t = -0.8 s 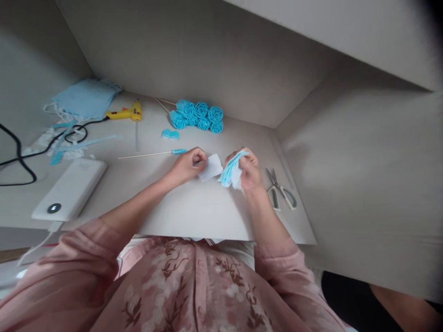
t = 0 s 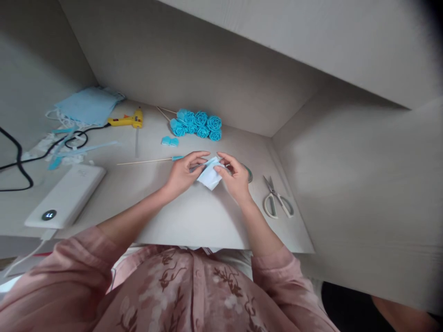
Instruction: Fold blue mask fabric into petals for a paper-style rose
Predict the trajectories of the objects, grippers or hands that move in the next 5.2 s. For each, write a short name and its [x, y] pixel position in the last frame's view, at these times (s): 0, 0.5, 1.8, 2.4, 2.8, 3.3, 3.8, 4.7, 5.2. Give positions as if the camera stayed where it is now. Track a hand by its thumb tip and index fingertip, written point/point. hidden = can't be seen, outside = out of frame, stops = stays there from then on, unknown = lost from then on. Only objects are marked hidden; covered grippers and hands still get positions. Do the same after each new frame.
stack of light blue mask fabric pieces: [210, 174] [212, 175] [204, 187] [207, 180] [210, 179] [210, 180] [211, 181] [236, 193] [210, 178]
left hand: [206, 166]/[208, 154] [209, 167]/[211, 156] [205, 165]/[206, 151] [206, 163]/[209, 153] [210, 167]/[209, 171] [210, 170]/[207, 172] [211, 167]/[208, 172] [203, 163]/[202, 165] [208, 163]/[205, 169]
right hand: [215, 167]/[215, 155] [216, 166]/[218, 164] [208, 179]/[208, 176] [211, 169]/[210, 167] [217, 167]/[215, 167] [214, 169]/[212, 165] [216, 170]/[213, 169] [232, 181]/[233, 176] [212, 168]/[213, 160]

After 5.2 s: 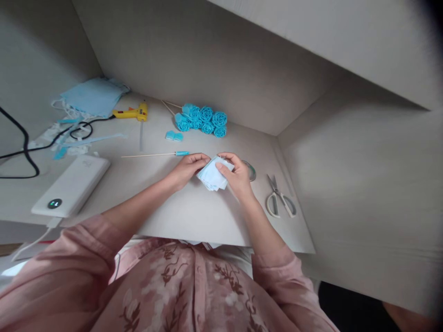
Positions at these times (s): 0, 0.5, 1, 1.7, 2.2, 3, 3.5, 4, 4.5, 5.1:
stack of light blue mask fabric pieces: [215, 174] [215, 171] [213, 171] [220, 172] [219, 176] [217, 176] [219, 176] [223, 172] [223, 177] [222, 182]
left hand: [213, 159]/[209, 165] [216, 167]/[210, 162] [211, 165]/[211, 163] [214, 163]/[215, 153] [215, 179]/[217, 155] [214, 181]/[219, 158] [211, 180]/[217, 158] [218, 177]/[218, 157] [218, 179]/[209, 184] [219, 173]/[214, 184]
right hand: [216, 164]/[217, 157] [215, 164]/[217, 154] [213, 167]/[219, 145] [222, 168]/[219, 151] [217, 175]/[215, 150] [219, 181]/[219, 157] [219, 181]/[219, 162] [220, 178]/[223, 159] [225, 175]/[228, 159] [227, 173]/[228, 169]

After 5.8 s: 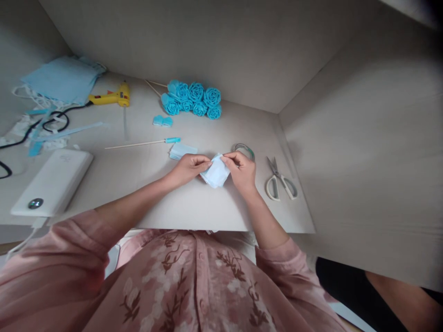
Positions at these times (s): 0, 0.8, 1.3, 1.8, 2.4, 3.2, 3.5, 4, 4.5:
stack of light blue mask fabric pieces: [216, 172] [212, 159] [211, 164] [213, 164] [212, 164] [212, 170] [212, 175] stops
left hand: [213, 164]/[210, 171] [208, 153]/[204, 160] [210, 155]/[208, 158] [209, 154]/[210, 159] [213, 159]/[209, 158] [209, 152]/[210, 158] [214, 159]/[211, 162] [213, 159]/[210, 162] [209, 157]/[207, 161]
right hand: [223, 157]/[221, 159] [285, 150]/[274, 154] [218, 158]/[218, 158] [221, 154]/[220, 155] [221, 155]/[219, 155] [223, 157]/[220, 159] [221, 159]/[217, 162] [219, 161]/[218, 163] [222, 163]/[222, 166]

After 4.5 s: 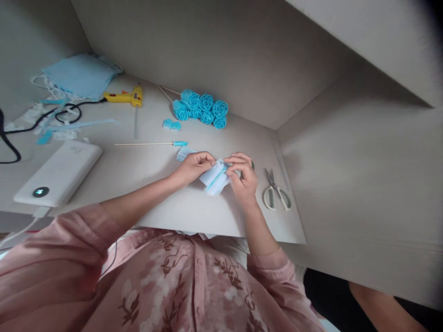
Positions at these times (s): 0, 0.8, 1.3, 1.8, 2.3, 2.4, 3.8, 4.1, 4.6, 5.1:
stack of light blue mask fabric pieces: [215, 178] [219, 178] [215, 173] [220, 178] [222, 177] [222, 177] [214, 178] [213, 179] [215, 178] [209, 189]
left hand: [217, 162]/[213, 166] [222, 176]/[222, 161] [216, 169]/[217, 152] [215, 170]/[221, 149] [214, 171]/[223, 151] [214, 171]/[223, 151] [219, 172]/[222, 150] [218, 172]/[222, 149] [218, 177]/[223, 147] [221, 164]/[227, 167]
right hand: [228, 169]/[228, 172] [231, 163]/[234, 161] [267, 181]/[269, 165] [229, 174]/[226, 160] [230, 170]/[231, 147] [230, 170]/[230, 148] [218, 165]/[214, 158] [217, 164]/[213, 159] [219, 164]/[217, 165] [220, 176]/[213, 179]

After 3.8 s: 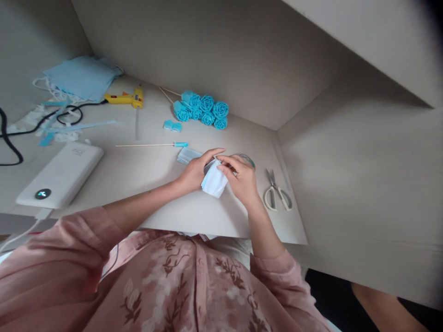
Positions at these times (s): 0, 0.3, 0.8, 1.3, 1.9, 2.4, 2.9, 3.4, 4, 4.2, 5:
stack of light blue mask fabric pieces: [215, 179] [214, 180] [216, 179] [210, 190] [265, 242] [224, 175] [223, 179] [243, 216] [216, 181] [217, 181] [217, 172]
left hand: [220, 173]/[223, 151] [219, 173]/[223, 150] [219, 178]/[224, 148] [222, 165]/[228, 167] [220, 165]/[221, 161] [220, 165]/[223, 161] [223, 165]/[224, 166] [217, 160]/[215, 165] [220, 163]/[216, 169] [222, 164]/[216, 171] [219, 167]/[219, 158]
right hand: [219, 166]/[215, 159] [218, 165]/[214, 160] [220, 165]/[218, 166] [221, 177]/[214, 180] [265, 210]/[252, 196] [235, 165]/[232, 162] [232, 166]/[228, 166] [263, 203]/[260, 199] [225, 169]/[223, 169] [225, 169]/[223, 167] [221, 172]/[219, 154]

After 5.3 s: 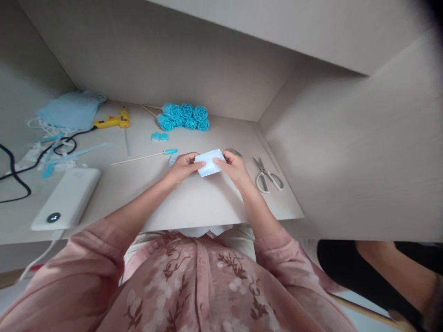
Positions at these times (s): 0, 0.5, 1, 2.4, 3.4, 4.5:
stack of light blue mask fabric pieces: [210, 162] [210, 164] [214, 172] [209, 160] [212, 152] [203, 163]
left hand: [209, 163]/[202, 163] [210, 164]/[203, 159] [198, 150]/[194, 142] [200, 161]/[204, 156] [205, 156]/[206, 163] [203, 158]/[198, 148]
right hand: [213, 159]/[213, 157] [212, 171]/[215, 164] [219, 169]/[212, 165] [211, 161]/[212, 160] [217, 153]/[216, 151] [210, 157]/[208, 145]

